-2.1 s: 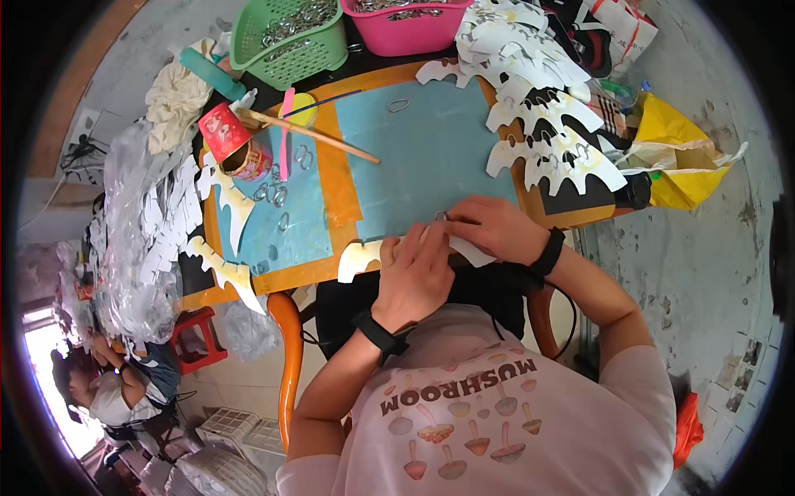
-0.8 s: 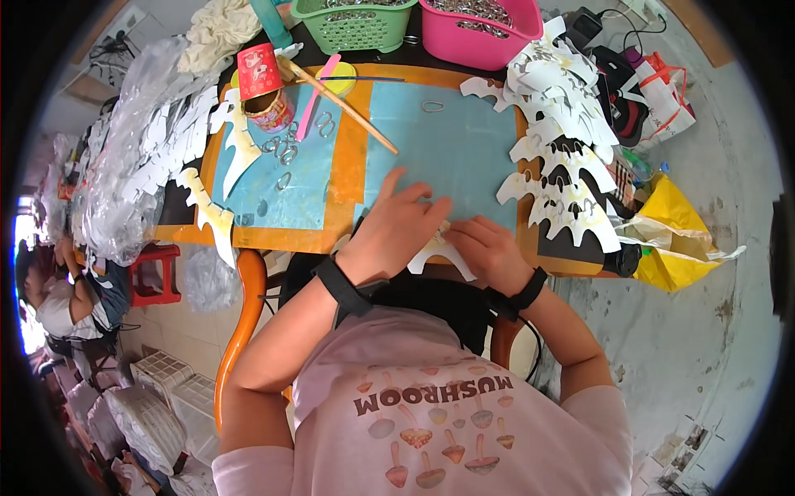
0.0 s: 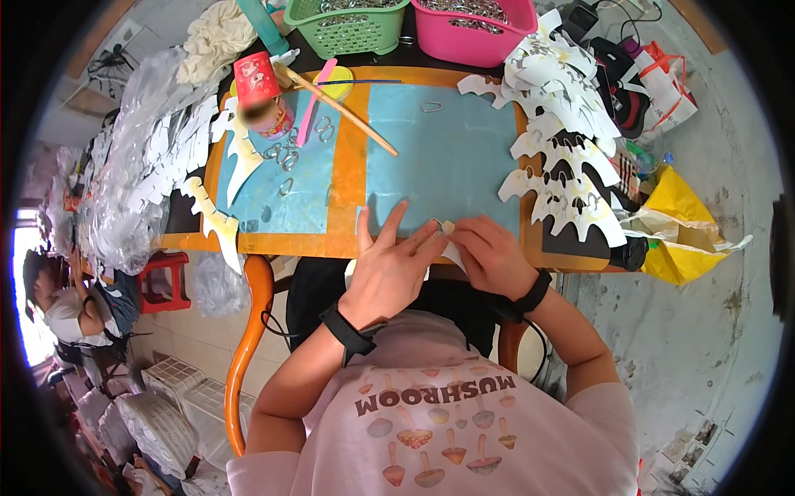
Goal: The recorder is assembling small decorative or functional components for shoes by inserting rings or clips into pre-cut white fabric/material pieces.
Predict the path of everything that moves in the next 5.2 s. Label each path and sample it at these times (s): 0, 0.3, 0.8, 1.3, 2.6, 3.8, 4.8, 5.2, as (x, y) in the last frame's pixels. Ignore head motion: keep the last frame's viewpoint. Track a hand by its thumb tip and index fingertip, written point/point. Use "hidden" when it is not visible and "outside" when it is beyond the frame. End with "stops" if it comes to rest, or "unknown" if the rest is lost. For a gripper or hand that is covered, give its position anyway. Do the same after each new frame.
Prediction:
left hand: (421, 259)/(442, 237) (423, 264)/(445, 242) (422, 266)/(443, 242) (423, 271)/(445, 242) (422, 271)/(446, 241) (428, 234)/(427, 221) (416, 247)/(422, 236) (416, 275)/(434, 239)
right hand: (464, 250)/(456, 237) (460, 243)/(462, 233) (458, 231)/(465, 223) (458, 228)/(463, 219) (465, 249)/(450, 228) (467, 237)/(443, 211) (448, 253)/(442, 242) (450, 257)/(441, 243)

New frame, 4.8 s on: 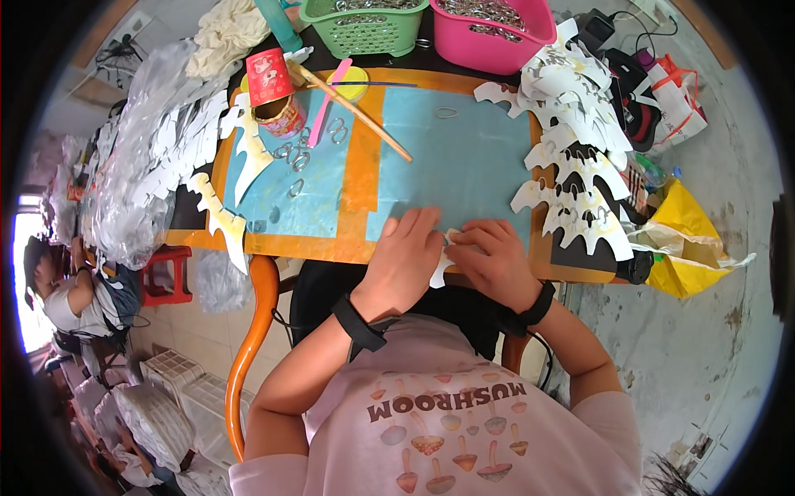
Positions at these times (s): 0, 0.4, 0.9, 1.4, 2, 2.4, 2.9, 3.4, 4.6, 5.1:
white notched fabric piece with yellow glue edge: (443, 260) (444, 263) (448, 254) (453, 256) (447, 255) (448, 254) (433, 254) (429, 239) (401, 240) (405, 241)
silver metal ring: (440, 235) (438, 236) (439, 236) (439, 236) (440, 237) (442, 237) (442, 232) (465, 235) (439, 251) (439, 244)
left hand: (426, 254)/(433, 243) (425, 282)/(445, 247) (437, 291)/(444, 255) (450, 256)/(448, 248) (443, 281)/(448, 254) (447, 297)/(449, 252) (445, 293)/(452, 249) (448, 284)/(444, 281) (432, 267)/(425, 247) (416, 268)/(411, 242)
right hand: (458, 261)/(453, 250) (460, 265)/(452, 251) (469, 251)/(455, 239) (458, 244)/(459, 239) (482, 254)/(462, 247) (485, 257)/(462, 254) (449, 229)/(445, 220) (471, 231)/(472, 232) (447, 245)/(447, 247) (445, 237)/(445, 242)

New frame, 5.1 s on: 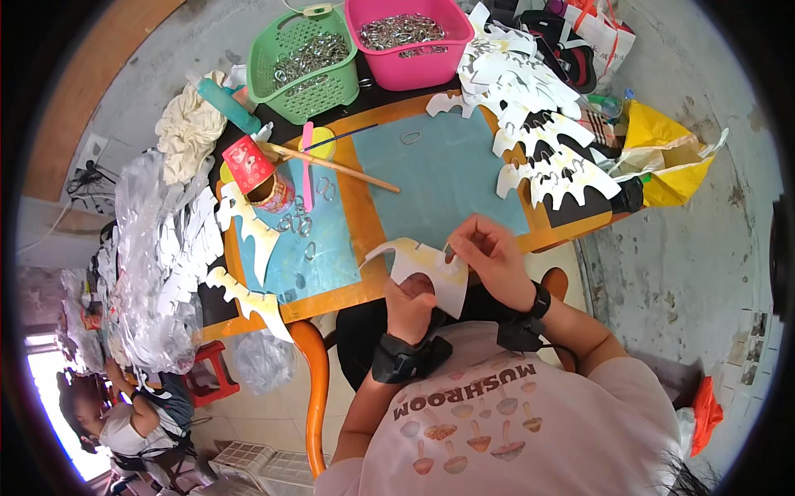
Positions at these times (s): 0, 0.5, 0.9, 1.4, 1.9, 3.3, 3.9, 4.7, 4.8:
white notched fabric piece with yellow glue edge: (420, 260) (409, 258) (405, 259) (396, 245) (386, 246) (390, 246) stops
silver metal ring: (450, 252) (443, 253) (439, 253) (445, 233) (425, 235) hidden hidden (432, 236) (433, 236)
silver metal ring: (410, 138) (410, 138) (410, 138) (410, 138) (410, 138) (407, 242) stops
left hand: (438, 279)/(425, 259) (447, 270)/(435, 257) (446, 270)/(436, 260) (393, 259)/(372, 240) (388, 251)/(363, 242) (398, 261)/(367, 244) stops
right hand: (452, 244)/(454, 248) (448, 249)/(448, 250) (450, 262)/(450, 259) (458, 236)/(452, 236) (462, 216)/(449, 211) (406, 237)/(408, 230) (407, 238)/(410, 232) (416, 238)/(410, 233) (417, 238)/(411, 232)

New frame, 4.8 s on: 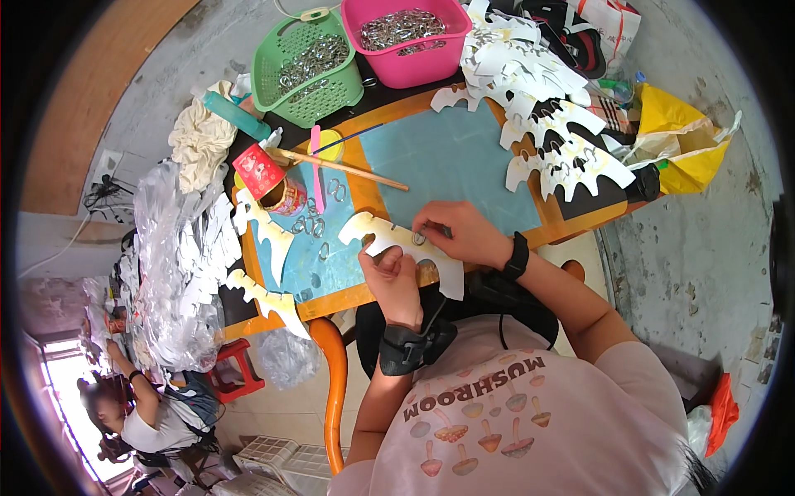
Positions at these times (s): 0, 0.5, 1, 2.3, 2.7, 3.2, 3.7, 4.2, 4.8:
white notched fabric piece with yellow glue edge: (404, 241) (399, 241) (409, 249) (422, 256) (423, 251) (415, 252) (418, 253) stops
silver metal ring: (445, 232) (444, 238) hidden (431, 217) (432, 217) (431, 218) (430, 217) hidden hidden
left hand: (410, 253)/(377, 237) (409, 245)/(380, 234) (412, 275)/(367, 267) (417, 248)/(412, 245) (411, 246)/(406, 240) (400, 265)/(402, 242) (405, 272)/(407, 246) (417, 258)/(415, 240) (417, 258)/(422, 250)
right hand: (427, 234)/(421, 230) (423, 241)/(420, 233) (426, 237)/(429, 233) (449, 258)/(433, 250) (444, 249)/(427, 245) (443, 255)/(423, 248) (445, 254)/(427, 247) (440, 244)/(428, 241) (436, 243)/(425, 237)

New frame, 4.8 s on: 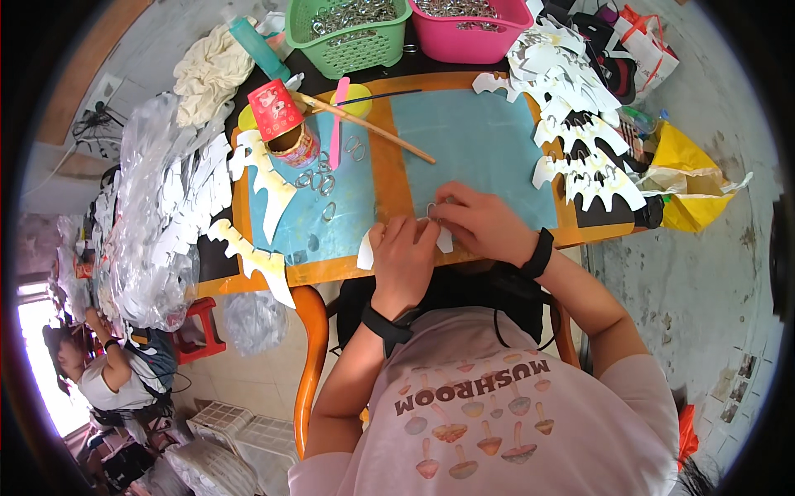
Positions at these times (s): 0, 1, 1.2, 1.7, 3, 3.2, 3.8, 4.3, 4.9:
left hand: (428, 236)/(435, 229) (432, 230)/(434, 225) (432, 239)/(435, 230) (436, 233)/(436, 228) (438, 242)/(436, 230) (439, 234)/(436, 225) (440, 242)/(439, 230) (437, 248)/(443, 233) (439, 249)/(443, 234)
right hand: (452, 225)/(442, 216) (449, 223)/(442, 214) (447, 224)/(441, 218) (458, 227)/(450, 219) (464, 232)/(451, 224) (463, 227)/(448, 214) (458, 230)/(450, 225) (454, 226)/(454, 219) (456, 221)/(462, 217)

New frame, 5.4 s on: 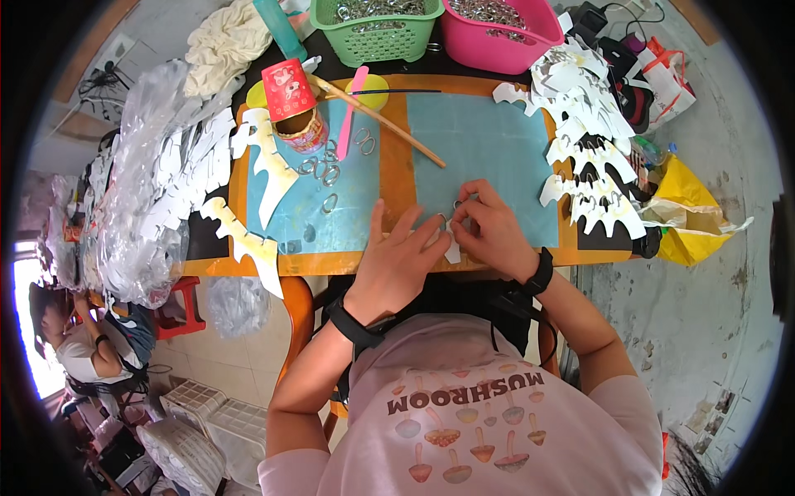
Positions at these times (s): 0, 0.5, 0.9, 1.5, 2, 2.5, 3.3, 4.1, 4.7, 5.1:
right hand: (457, 228)/(462, 224) (458, 227)/(461, 218) (467, 225)/(463, 203) (474, 243)/(452, 216) (477, 233)/(452, 216) (473, 237)/(451, 220) (460, 235)/(453, 230) (475, 244)/(454, 241) (477, 245)/(458, 237) (468, 205)/(448, 182)

